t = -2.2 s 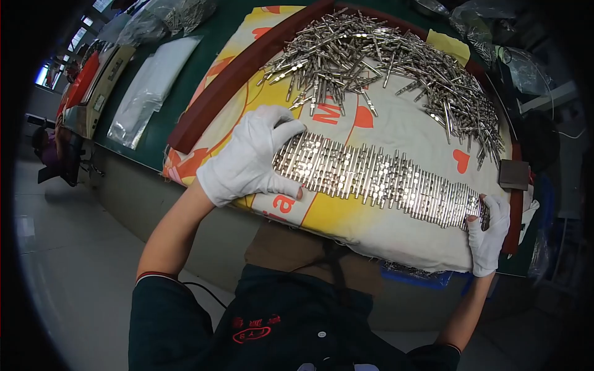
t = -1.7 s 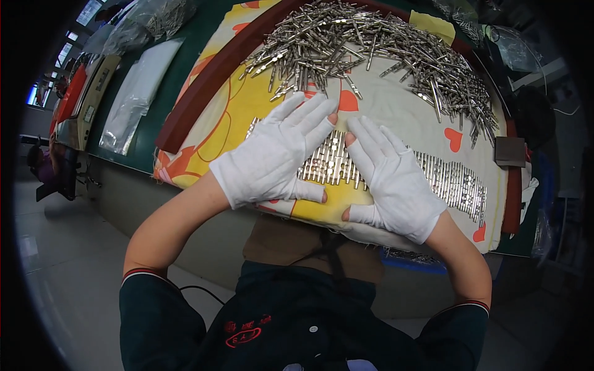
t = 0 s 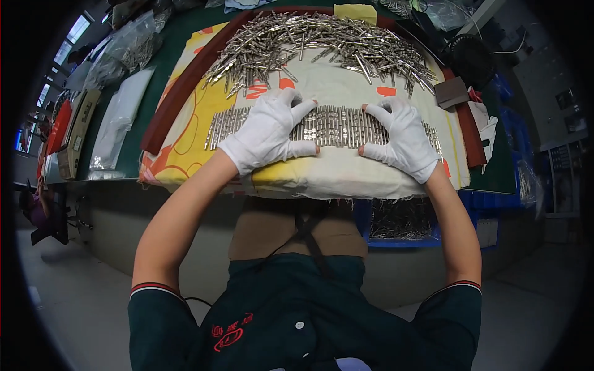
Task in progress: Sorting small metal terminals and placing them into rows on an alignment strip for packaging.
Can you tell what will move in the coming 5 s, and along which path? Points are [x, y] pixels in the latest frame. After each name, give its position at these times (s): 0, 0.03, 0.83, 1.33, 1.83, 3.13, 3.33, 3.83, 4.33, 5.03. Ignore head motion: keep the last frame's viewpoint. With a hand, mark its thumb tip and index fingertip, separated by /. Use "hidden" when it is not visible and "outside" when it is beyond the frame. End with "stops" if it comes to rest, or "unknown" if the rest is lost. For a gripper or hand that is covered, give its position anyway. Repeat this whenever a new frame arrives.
row of metal terminals: [329, 126] [329, 125] [312, 135] stops
clear plastic zip bag: hidden hidden hidden [127, 98] [127, 98] [81, 113] [98, 88] [171, 43] [214, 52] [295, 47]
clear plastic zip bag: hidden hidden hidden [119, 101] [119, 101] [73, 112] [88, 86] [130, 49] [174, 58] [185, 67]
left hand: [312, 154]/[306, 101] [313, 151]/[307, 102] [111, 149]/[109, 146] [119, 133]/[117, 123] [119, 127]/[122, 124] [41, 110]/[49, 111] [45, 105]/[51, 98] [91, 73]/[93, 68] [132, 80]/[132, 73] [153, 86]/[159, 73]
right hand: [356, 152]/[365, 107] [358, 151]/[366, 107] [393, 127]/[397, 102] [418, 115]/[414, 96] [186, 84]/[175, 79] [110, 144]/[116, 110] [94, 114]/[123, 111] [161, 55]/[167, 61] [210, 54]/[219, 59] [312, 37]/[316, 47]

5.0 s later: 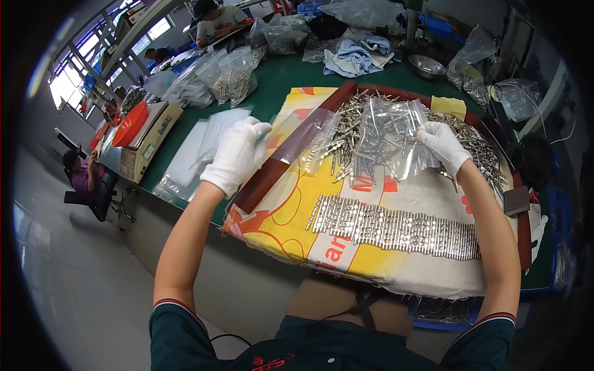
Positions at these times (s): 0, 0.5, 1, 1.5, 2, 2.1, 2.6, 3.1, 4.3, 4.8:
clear plastic zip bag: [394, 137] [394, 129] [354, 119] [365, 144] [347, 144] [346, 144] [347, 152] [358, 148] [392, 147] [378, 62]
clear plastic zip bag: [299, 139] [287, 133] stops
left hand: [257, 142]/[264, 129] [380, 170]/[363, 121] [373, 175]/[348, 145] [371, 192]/[351, 168] [357, 172]/[349, 180] [357, 174]/[347, 184] [337, 180]/[337, 195] [357, 177]/[353, 191] [325, 121]/[346, 106] [221, 40]/outside
right hand: [412, 132]/[412, 141] [382, 146]/[371, 154] [354, 150]/[362, 165] [348, 168]/[347, 175] [334, 190]/[352, 185] [334, 192]/[352, 185] [334, 199]/[346, 198] [359, 188]/[373, 186] [384, 113]/[389, 105] [501, 92]/[535, 42]

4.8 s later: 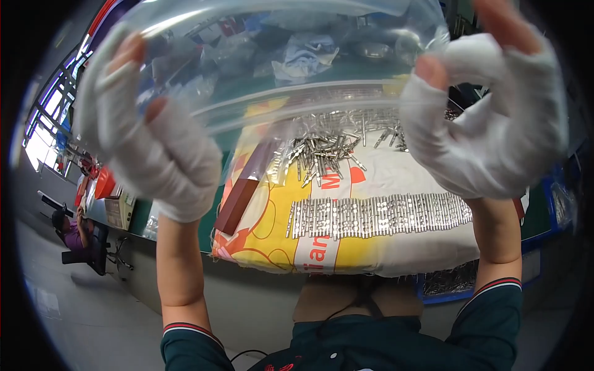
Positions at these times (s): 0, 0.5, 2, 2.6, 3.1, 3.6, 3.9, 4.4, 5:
clear plastic zip bag: [288, 65] [354, 132] stops
clear plastic zip bag: [265, 160] [263, 149] [266, 146] [256, 154] [227, 151] [210, 161] [248, 154] [242, 158] [262, 135]
left hand: [157, 87]/[132, 45] [293, 177]/[275, 169] [279, 168]/[274, 166] [261, 173]/[271, 182] [252, 157]/[252, 166] [246, 159]/[246, 171] [260, 180]/[255, 193] [225, 154]/[229, 135] [222, 142]/[218, 120]
right hand: [422, 50]/outside [404, 162]/[408, 141] [256, 170]/[273, 171] [265, 189]/[278, 182] [261, 162]/[271, 162] [252, 160]/[265, 164] [272, 129]/[283, 136] [256, 140]/[259, 128] [310, 127]/[296, 91]

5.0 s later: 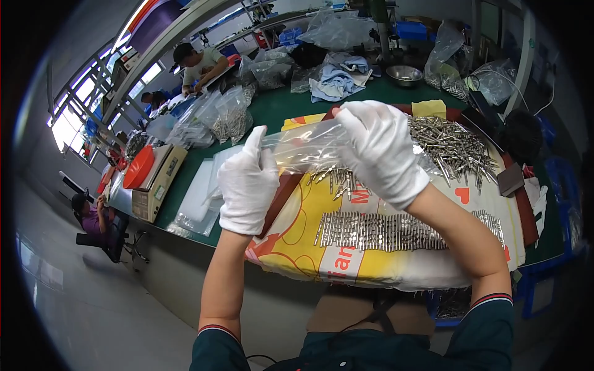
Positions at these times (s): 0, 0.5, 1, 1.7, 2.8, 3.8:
clear plastic zip bag: [418, 158] [418, 158] [418, 158] [386, 153] [376, 157] [345, 114]
clear plastic zip bag: [302, 148] [369, 141] [461, 159] [452, 235] [442, 196] [413, 173]
left hand: [263, 151]/[260, 131] [361, 170]/[380, 143] [425, 244]/[452, 201] [393, 196]/[385, 193] [394, 196]/[394, 194] [371, 185]/[356, 173]
right hand: [345, 144]/[335, 111] [353, 160]/[342, 124] [425, 128]/[444, 104] [421, 269]/[415, 206] [399, 182]/[404, 155] [364, 159]/[376, 133]

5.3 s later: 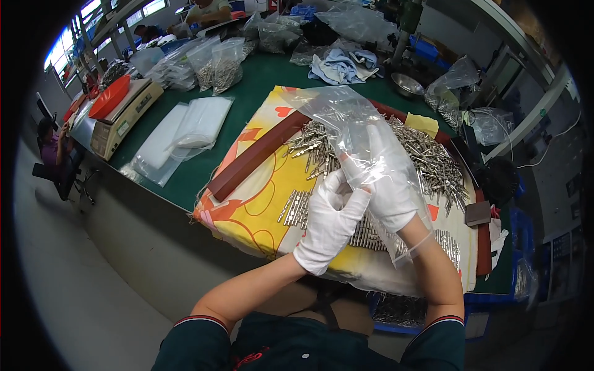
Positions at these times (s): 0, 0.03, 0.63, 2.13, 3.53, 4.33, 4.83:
clear plastic zip bag: [339, 125] [338, 126] [344, 135] [354, 154] [352, 161] [369, 180] [329, 133]
clear plastic zip bag: [385, 185] [385, 186] [393, 187] [370, 167] [361, 172] [372, 187] [329, 140]
left hand: [366, 188]/[362, 166] [367, 189]/[364, 167] [371, 199]/[370, 191] [369, 176]/[357, 157] [313, 164]/[334, 156] [354, 287]/[305, 210] [275, 175]/[262, 147]
right hand: [345, 153]/[363, 124] [345, 153]/[362, 124] [347, 155]/[366, 136] [302, 144]/[338, 110] [323, 162]/[334, 120] [326, 166]/[349, 124] [311, 117]/[327, 91]

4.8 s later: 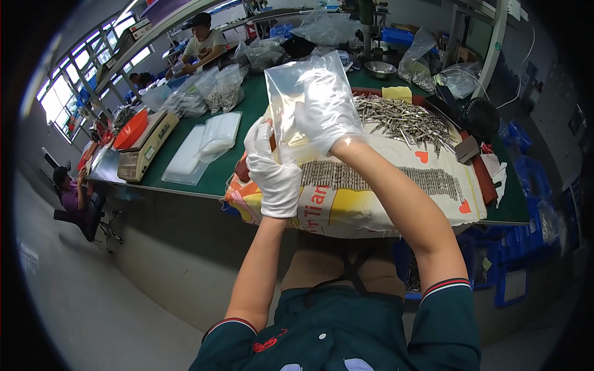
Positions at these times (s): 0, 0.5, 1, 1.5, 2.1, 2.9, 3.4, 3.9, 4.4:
row of metal terminals: [381, 178] [381, 178] [381, 178] [360, 181] [356, 183] [357, 179] [355, 181] [352, 178] [350, 178]
clear plastic zip bag: [311, 107] [257, 122] [264, 126] stops
clear plastic zip bag: [313, 111] [259, 124] [266, 127] stops
left hand: [281, 142]/[267, 121] [233, 123]/[235, 113] [256, 151]/[240, 133] [325, 204]/[313, 161] [334, 204]/[324, 162] [328, 220]/[330, 178] [327, 230]/[332, 187] [300, 205]/[292, 178] [280, 200]/[288, 185]
right hand: [296, 99]/[302, 80] [275, 143]/[266, 132] [354, 143]/[343, 128] [371, 203]/[368, 168] [340, 203]/[342, 164] [362, 224]/[350, 176] [347, 237]/[338, 195] [338, 246]/[328, 202] [312, 241]/[311, 199]

